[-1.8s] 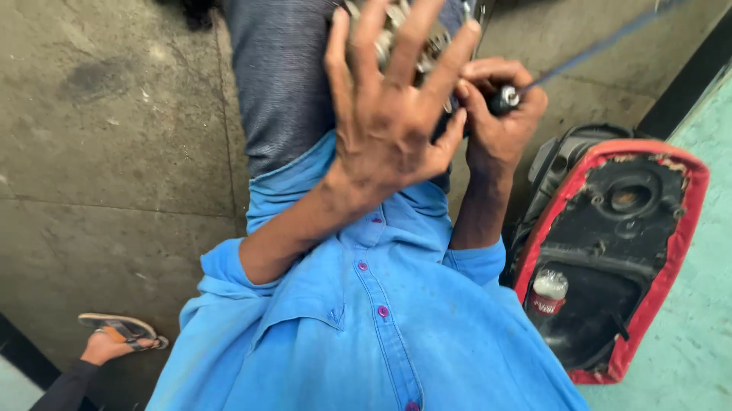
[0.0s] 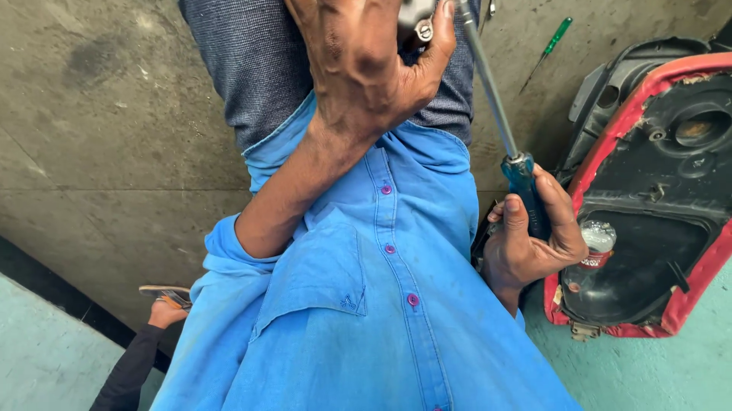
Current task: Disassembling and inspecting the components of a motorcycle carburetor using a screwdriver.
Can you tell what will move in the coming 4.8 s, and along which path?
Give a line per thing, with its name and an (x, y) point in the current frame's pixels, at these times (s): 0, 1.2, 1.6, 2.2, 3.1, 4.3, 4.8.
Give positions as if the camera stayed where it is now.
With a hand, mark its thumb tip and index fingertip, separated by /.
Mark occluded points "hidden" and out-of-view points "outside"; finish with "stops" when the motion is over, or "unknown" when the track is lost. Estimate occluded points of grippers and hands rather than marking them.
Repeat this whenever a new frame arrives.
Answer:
silver metal carburetor: (416, 14) hidden hidden (420, 12) outside outside outside
long screwdriver with teal handle: (503, 128) (506, 132) (503, 139) (513, 124) (523, 145) (517, 131) (510, 144)
right hand: (510, 193)/(538, 178) (509, 193)/(535, 184) (507, 196)/(531, 192) (545, 194)/(562, 167) (548, 213)/(583, 189) (531, 183)/(555, 158) (525, 208)/(562, 183)

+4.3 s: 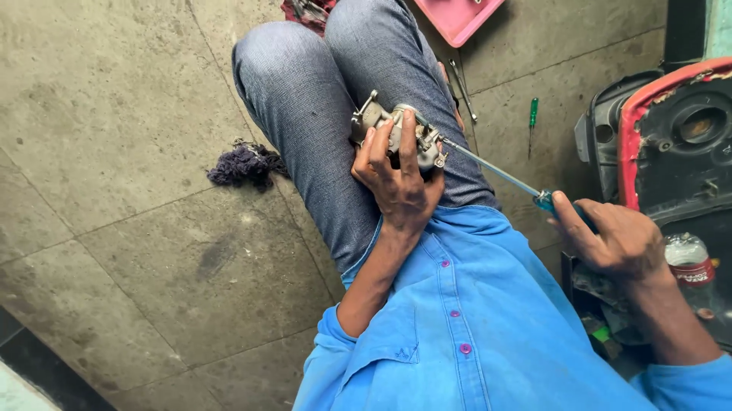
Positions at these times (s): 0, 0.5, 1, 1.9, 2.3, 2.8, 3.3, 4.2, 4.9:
left hand: (439, 148)/(414, 118) (437, 149)/(413, 120) (436, 149)/(411, 119) (440, 154)/(397, 122) (442, 155)/(398, 124) (442, 154)/(403, 121) (443, 155)/(406, 119) (447, 155)/(400, 128) (448, 151)/(401, 124)
right hand: (557, 216)/(559, 193) (559, 234)/(568, 205) (552, 241)/(570, 188) (570, 227)/(580, 209) (565, 236)/(585, 195) (570, 228)/(575, 187) (562, 234)/(554, 198) (564, 224)/(578, 197) (573, 213)/(567, 195)

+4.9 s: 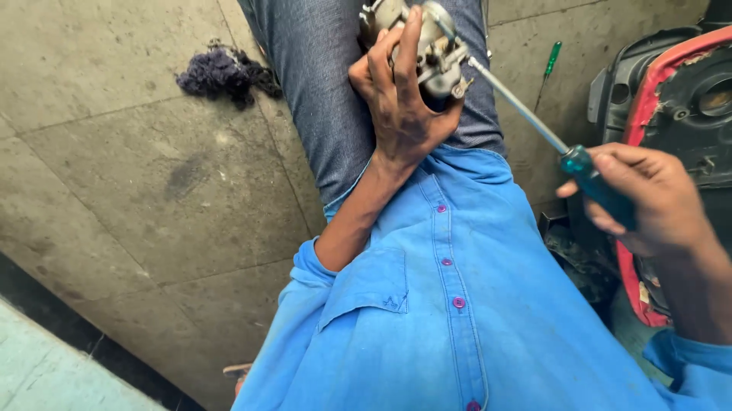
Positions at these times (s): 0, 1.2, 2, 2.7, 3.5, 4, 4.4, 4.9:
silver metal carburetor: (419, 48) (420, 44) (425, 32) (420, 34) (414, 27) (422, 39) (421, 38) (420, 54)
long screwdriver with teal handle: (554, 140) (558, 138) (556, 136) (559, 132) (570, 111) (619, 107) outside (568, 109)
left hand: (463, 77)/(413, 27) (467, 78)/(426, 22) (472, 67)/(423, 2) (464, 72)/(415, 4) (462, 66)/outside (464, 66)/(397, 10) (422, 83)/outside (442, 107)/(413, 22)
right hand: (590, 170)/(587, 148) (616, 168)/(591, 144) (578, 185)/(594, 157) (598, 177)/(619, 151) (602, 145)/(601, 109) (616, 153)/(641, 103) (443, 83)/outside (559, 164)/(591, 127)

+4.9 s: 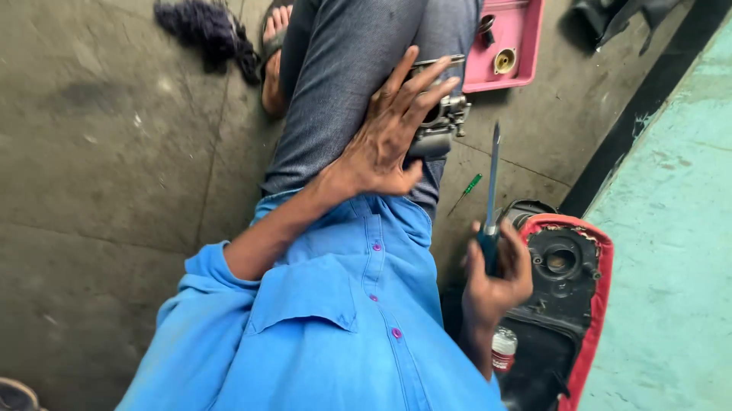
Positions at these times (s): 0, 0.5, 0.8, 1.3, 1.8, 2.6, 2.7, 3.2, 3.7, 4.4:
silver metal carburetor: (432, 111) (430, 114) (432, 112) (432, 113) (429, 115) (435, 115) (439, 114) (437, 113) (444, 98) (422, 98)
long screwdriver with teal handle: (492, 205) (436, 223) (438, 221) (437, 222) (437, 216) (436, 227) (439, 225) (450, 220) (444, 215) (465, 119)
left hand: (418, 160)/(450, 83) (445, 169)/(445, 87) (445, 161)/(443, 87) (440, 161)/(441, 88) (445, 157)/(437, 90) (465, 161)/(446, 90) (472, 156)/(448, 84) (470, 139)/(439, 87) (473, 135)/(446, 64) (440, 133)/(403, 77)
right hand: (473, 243)/(502, 223) (435, 261)/(456, 240) (435, 259)/(457, 239) (434, 258)/(455, 237) (436, 252)/(457, 228) (427, 267)/(449, 247) (433, 263)/(452, 247) (455, 252)/(472, 229) (454, 244)/(469, 220) (434, 159)/(455, 144)

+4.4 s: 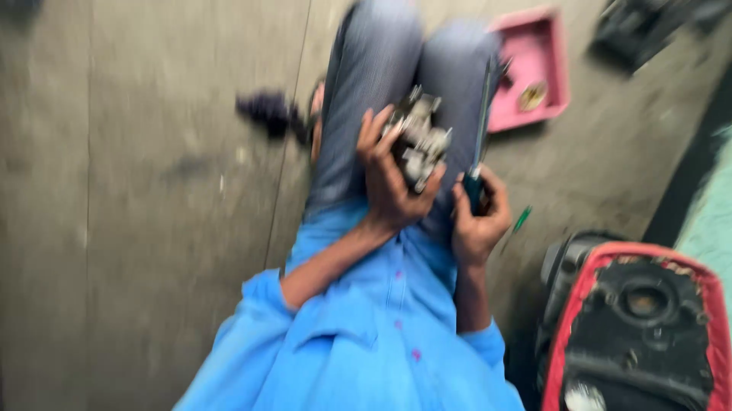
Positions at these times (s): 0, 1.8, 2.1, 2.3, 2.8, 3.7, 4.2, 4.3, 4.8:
silver metal carburetor: (416, 139) (435, 162) (434, 161) (434, 161) (433, 159) (433, 125) (436, 119) (444, 124) (442, 126)
long screwdriver with teal handle: (479, 148) (458, 202) (459, 199) (458, 197) (459, 197) (548, 165) (515, 112) (514, 110) (510, 90)
left hand: (441, 166)/(394, 126) (467, 175)/(426, 140) unknown
right hand: (454, 188)/(474, 172) (460, 271)/(476, 251) (459, 266)/(475, 248) (460, 264)/(476, 244) (459, 265)/(485, 244) (534, 223)/(551, 214) (507, 148)/(515, 153) (506, 147)/(515, 151) unknown

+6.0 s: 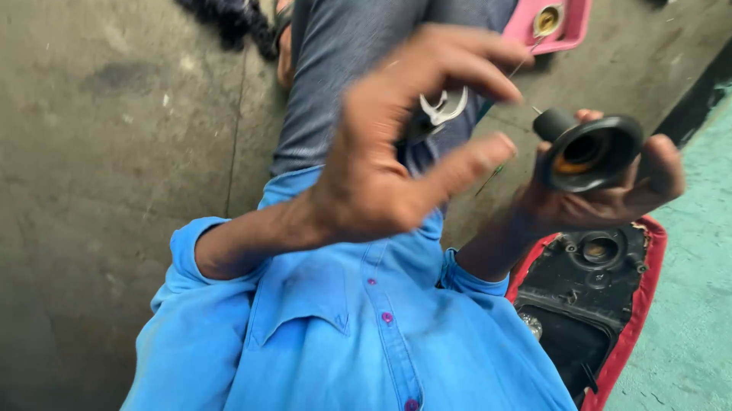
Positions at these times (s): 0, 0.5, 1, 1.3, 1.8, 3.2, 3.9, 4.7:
silver metal carburetor: (435, 112) (396, 124) (384, 128) (383, 141) (367, 153) (387, 165) (386, 166) (399, 154)
black diaphragm slide with orange ring and needle: (583, 146) (462, 136) (439, 144) (457, 138) (435, 151) (414, 165) (408, 169) (395, 160)
left hand: (492, 151)/(492, 106) (408, 157)/(406, 95) (402, 159)/(377, 92) (382, 152)/(375, 87) (386, 145)/(364, 91) (389, 180)/(389, 130) (382, 180)/(388, 123) (398, 170)/(399, 103)
right hand: (533, 150)/(651, 143) (440, 140)/(542, 81) (422, 151)/(473, 98) (439, 156)/(487, 96) (413, 172)/(493, 98) (410, 179)/(416, 160) (411, 179)/(412, 157) (426, 111)/(446, 71)

